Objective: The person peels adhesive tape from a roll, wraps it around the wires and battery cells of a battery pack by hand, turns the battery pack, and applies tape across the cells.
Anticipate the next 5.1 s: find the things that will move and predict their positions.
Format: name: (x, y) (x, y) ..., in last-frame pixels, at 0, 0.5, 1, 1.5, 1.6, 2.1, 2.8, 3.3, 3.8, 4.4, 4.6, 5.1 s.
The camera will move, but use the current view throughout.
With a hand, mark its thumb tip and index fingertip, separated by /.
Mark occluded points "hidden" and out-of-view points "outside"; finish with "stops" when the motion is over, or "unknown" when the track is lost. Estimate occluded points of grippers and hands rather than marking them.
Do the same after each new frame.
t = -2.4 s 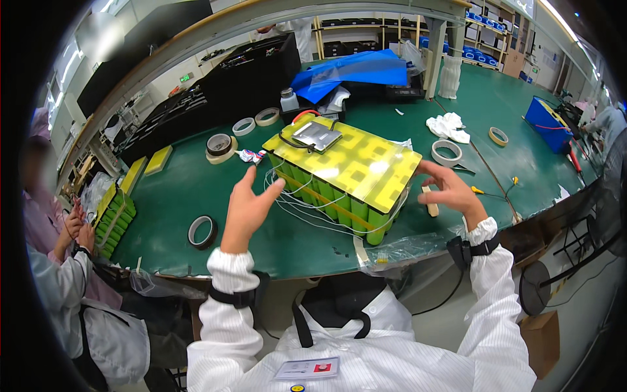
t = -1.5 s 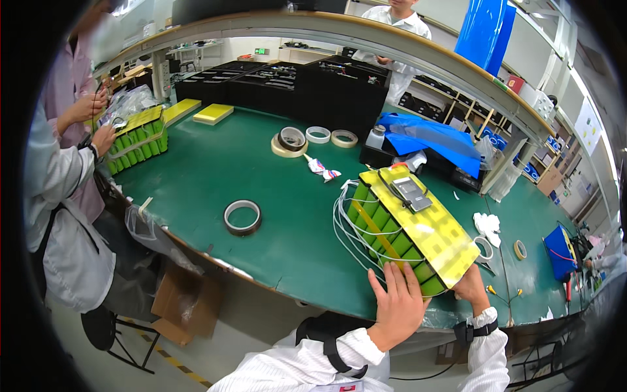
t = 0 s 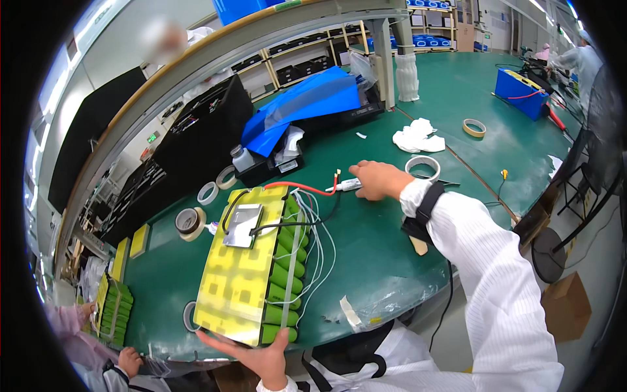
green battery pack with yellow top and wires: (253, 267) (251, 269) (249, 268) (270, 252) stops
amber polyimide tape roll: (190, 317) (190, 317) (190, 317) (190, 317) (190, 317) (190, 317) (190, 317) (190, 317) (190, 317) (190, 317) (190, 317) (211, 363)
white glue tube: (346, 185) (379, 162) (381, 170) stops
left hand: (284, 328)/(196, 328) (280, 331)/(198, 325) (281, 328)/(198, 316) (262, 308)/(197, 252) (256, 305)/(196, 251) (246, 339)/(232, 333) (278, 317)/(246, 300) (285, 324)/(245, 299) (262, 325)/(238, 310) (205, 367)/(195, 361) (203, 339)/(198, 328) (217, 384)/(209, 360)
right hand: (363, 194)/(359, 182) (395, 168)/(393, 161) (277, 185)/(299, 196) (340, 188)/(349, 189) (340, 195)/(350, 195) (451, 222)/(454, 207) (481, 225)/(483, 213) (482, 236)/(485, 226) (472, 239)/(475, 228) (456, 237)/(460, 232) (462, 233)/(466, 228) (324, 347)/(321, 340)

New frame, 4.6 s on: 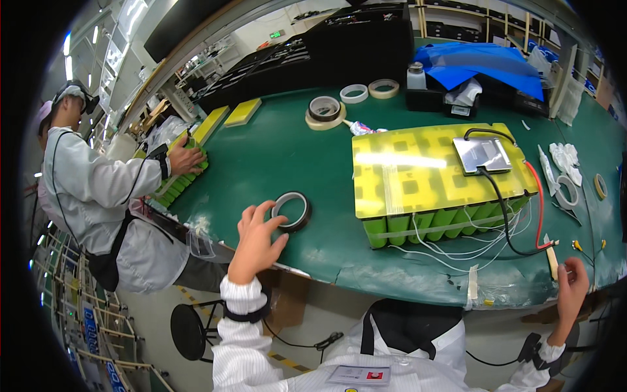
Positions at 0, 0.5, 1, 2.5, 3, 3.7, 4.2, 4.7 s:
amber polyimide tape roll: (291, 212) (308, 274) (396, 314) (395, 327) (409, 304) (406, 299) (406, 295) (397, 292)
left hand: (282, 236)/(283, 222) (298, 303)/(300, 268) (375, 345)/(392, 301) (378, 340)/(384, 312) (381, 321)/(374, 312) (377, 316)/(367, 308) (374, 304)/(363, 298) (363, 303)/(361, 298)
right hand: (560, 269)/(564, 267) (442, 307)/(448, 299) (392, 294)/(379, 278) (424, 344)/(425, 322) (394, 351)/(421, 319) (393, 335)/(410, 329) (389, 342)/(415, 315) (378, 332)/(398, 317)

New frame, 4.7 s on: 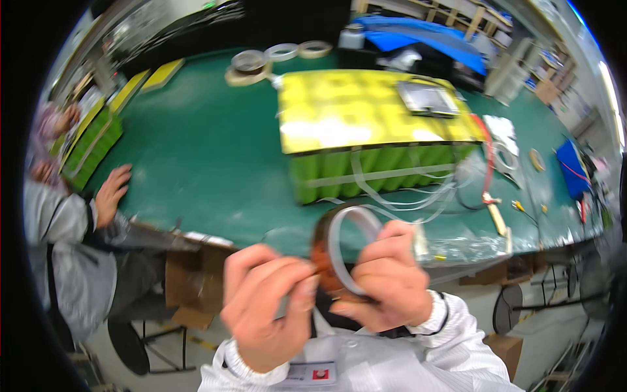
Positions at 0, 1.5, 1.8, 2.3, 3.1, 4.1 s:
amber polyimide tape roll: (348, 253) (378, 258) (385, 252) (389, 252) (372, 252) (358, 251)
left hand: (307, 273)/(304, 267) (380, 300)/(355, 266) (369, 293)/(347, 263) (341, 272)/(339, 258) (334, 267)/(329, 261) (321, 285)/(319, 281)
right hand: (331, 307)/(354, 285) (352, 317)/(373, 286) (345, 297)/(371, 281) (360, 300)/(387, 285) (354, 301)/(376, 286) (350, 297)/(369, 280)

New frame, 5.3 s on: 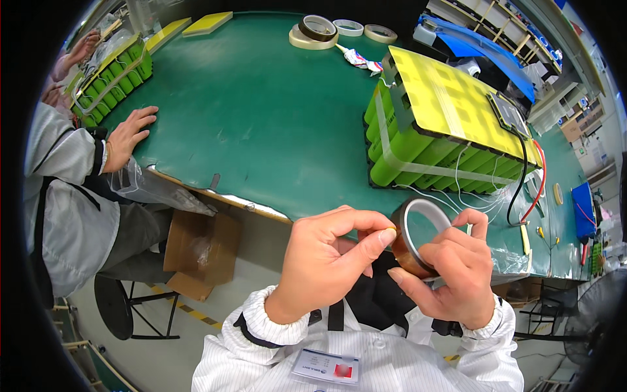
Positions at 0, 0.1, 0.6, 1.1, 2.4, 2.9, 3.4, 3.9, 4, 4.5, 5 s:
amber polyimide tape roll: (421, 238) (417, 243) (421, 228) (408, 216) (412, 218) (409, 219) (415, 227) (419, 225) (418, 225) (421, 226) (427, 226)
left hand: (387, 235)/(388, 224) (384, 223)/(387, 213) (386, 171)/(383, 163) (390, 150)/(384, 147) (399, 151)/(394, 149) (385, 157)/(379, 155) (394, 160)/(387, 156) (389, 159)/(381, 158) stops
right hand: (396, 273)/(420, 261) (399, 280)/(424, 259) (406, 266)/(426, 257) (394, 266)/(412, 245) (399, 261)/(409, 238) (398, 259)/(405, 238) (405, 267)/(413, 249) (413, 264)/(420, 248) (409, 267)/(416, 251) (415, 266)/(421, 250) (422, 267)/(429, 254)

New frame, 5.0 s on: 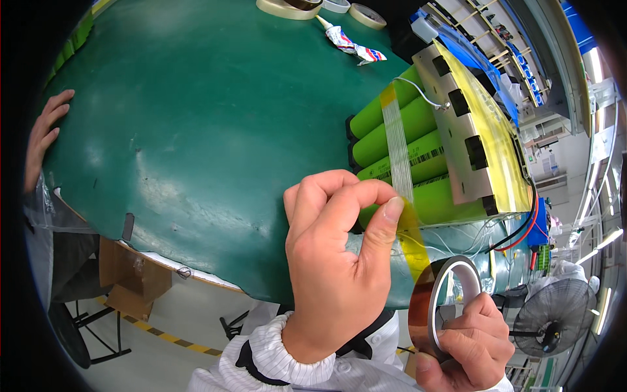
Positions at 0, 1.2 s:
left hand: (394, 205)/(383, 199) (400, 188)/(381, 183)

